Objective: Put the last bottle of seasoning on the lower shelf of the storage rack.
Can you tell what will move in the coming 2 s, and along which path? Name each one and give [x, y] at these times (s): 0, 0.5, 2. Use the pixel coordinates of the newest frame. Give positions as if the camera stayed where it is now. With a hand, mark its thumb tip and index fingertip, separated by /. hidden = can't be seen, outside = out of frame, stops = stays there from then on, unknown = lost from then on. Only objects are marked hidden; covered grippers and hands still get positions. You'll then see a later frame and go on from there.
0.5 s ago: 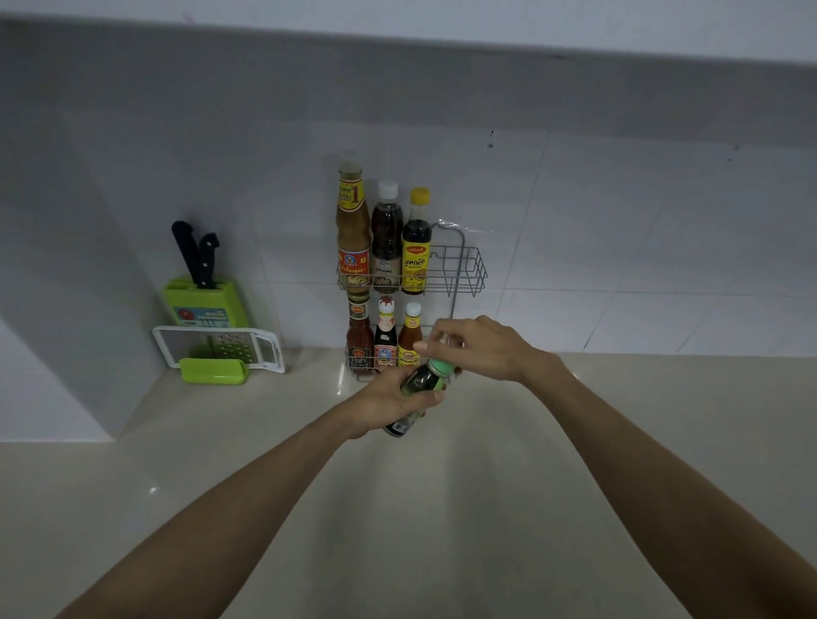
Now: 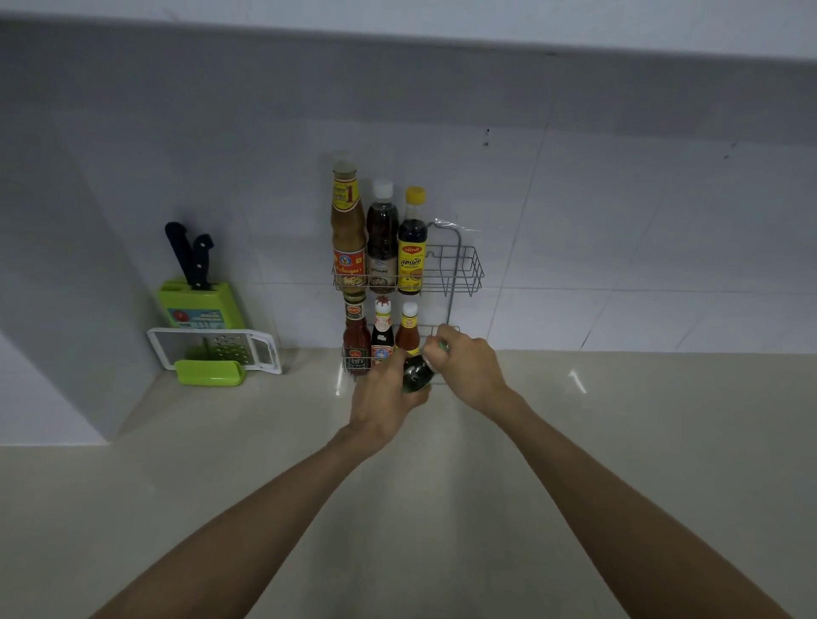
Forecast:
small dark seasoning bottle with green cap and green label: [419, 371] [426, 358] [430, 349]
left hand: [430, 386]/[412, 356] [437, 406]/[428, 386] [424, 384]/[402, 346]
right hand: [427, 338]/[434, 350] [446, 322]/[445, 323] [427, 354]/[435, 340]

